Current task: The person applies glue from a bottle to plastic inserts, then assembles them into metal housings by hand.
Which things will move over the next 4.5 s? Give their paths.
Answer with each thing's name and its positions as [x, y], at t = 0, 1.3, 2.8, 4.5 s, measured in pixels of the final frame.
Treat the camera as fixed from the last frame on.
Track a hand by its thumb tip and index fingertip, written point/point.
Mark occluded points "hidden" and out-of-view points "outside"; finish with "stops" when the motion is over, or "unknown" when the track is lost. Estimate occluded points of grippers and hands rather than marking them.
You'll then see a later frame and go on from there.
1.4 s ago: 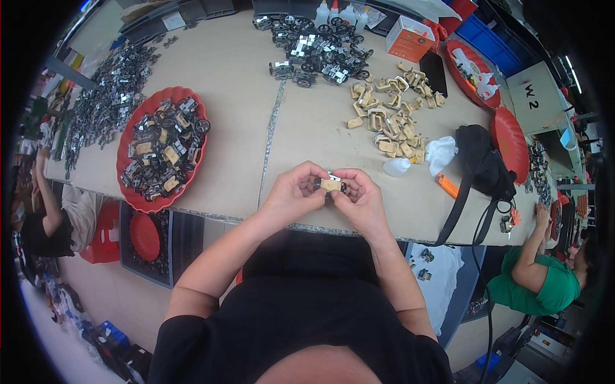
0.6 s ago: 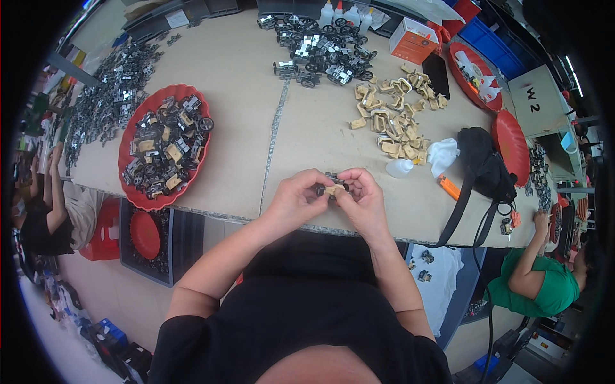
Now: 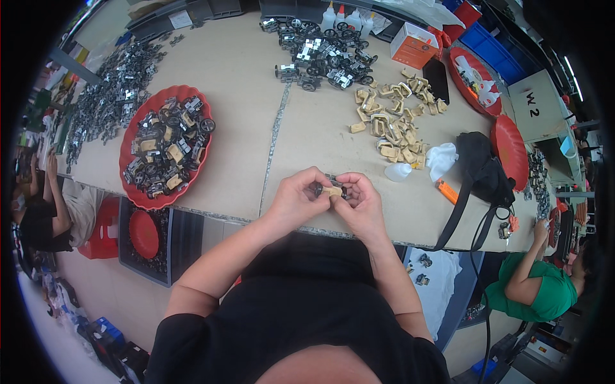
metal toy car with tan insert: [331, 190] [153, 135] stops
white glue bottle with yellow tip: [398, 172] [401, 170] [385, 185] [378, 191]
tan plastic insert: [357, 128] hidden [335, 174] [336, 176]
left hand: [329, 197]/[329, 189] [360, 143]/[363, 128] [332, 183]/[335, 169] [332, 187]/[335, 174]
right hand: [334, 198]/[339, 181] [395, 178]/[408, 167] [383, 187]/[387, 179] [369, 196]/[381, 185]

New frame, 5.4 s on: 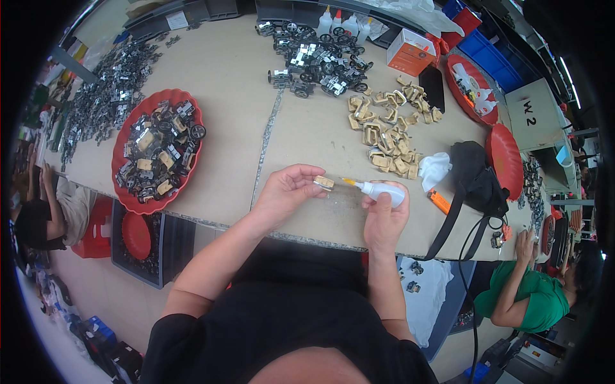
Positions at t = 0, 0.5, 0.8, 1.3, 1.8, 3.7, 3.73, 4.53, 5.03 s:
white glue bottle with yellow tip: [382, 193] [371, 197] [370, 198] [370, 199] hidden [393, 193] stops
tan plastic insert: [324, 182] [325, 184] [324, 184] [325, 184] [325, 185] [359, 208] [359, 208] [348, 194] [335, 198]
metal toy car housing: [280, 78] [280, 78] [280, 78] [280, 78] [280, 78] [280, 78] [280, 78] [297, 138] [321, 205]
left hand: [322, 190]/[326, 175] [321, 191]/[325, 176] [321, 192]/[325, 177] [321, 192]/[326, 178] [322, 193]/[326, 178] [347, 204]/[358, 193] [346, 203]/[357, 192] [295, 145]/[298, 129] [315, 203]/[323, 189]
right hand: [382, 195]/[385, 187] [364, 198]/[372, 191] stops

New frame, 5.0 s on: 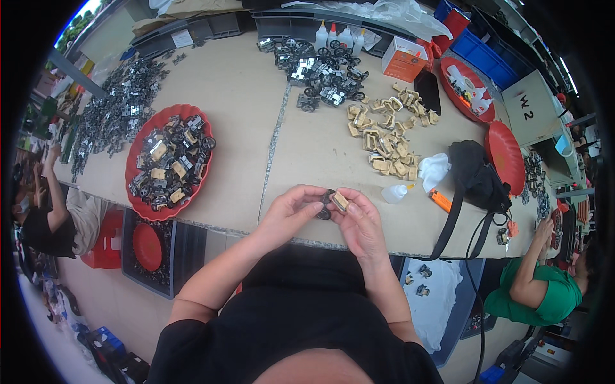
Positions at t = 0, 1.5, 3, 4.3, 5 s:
tan plastic insert: [339, 202] [332, 202] [324, 218] hidden [327, 211]
left hand: [321, 207]/[327, 194] [322, 212]/[326, 193] [312, 225]/[320, 210] [317, 219]/[325, 205] [323, 219]/[328, 196]
right hand: [352, 205]/[342, 193] [343, 213]/[336, 203] [326, 233]/[328, 216] [332, 216]/[334, 195] [330, 219]/[335, 197]

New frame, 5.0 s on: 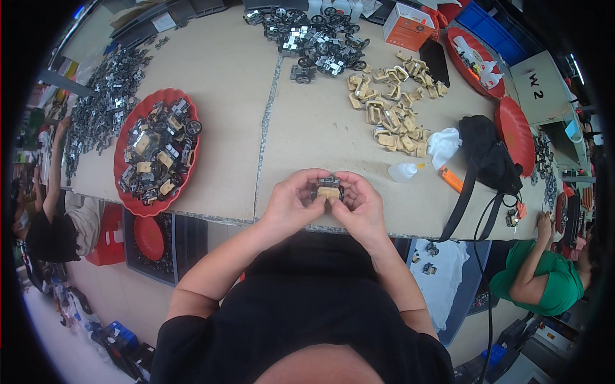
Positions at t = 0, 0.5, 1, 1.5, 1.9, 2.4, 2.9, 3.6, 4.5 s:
tan plastic insert: [329, 192] [329, 193] [328, 190] [328, 190] [328, 192] [329, 190] [330, 188] [303, 160] hidden
metal toy car housing: [329, 186] [329, 187] [328, 184] [328, 185] [328, 186] [328, 185] [328, 182] [305, 165] hidden
left hand: [324, 201]/[329, 175] [323, 199]/[328, 177] [322, 198]/[326, 172] [324, 198]/[328, 175] [325, 198]/[330, 175] [326, 196]/[329, 175] [324, 196]/[328, 171] [291, 167]/[297, 159] [260, 112]/[263, 97]

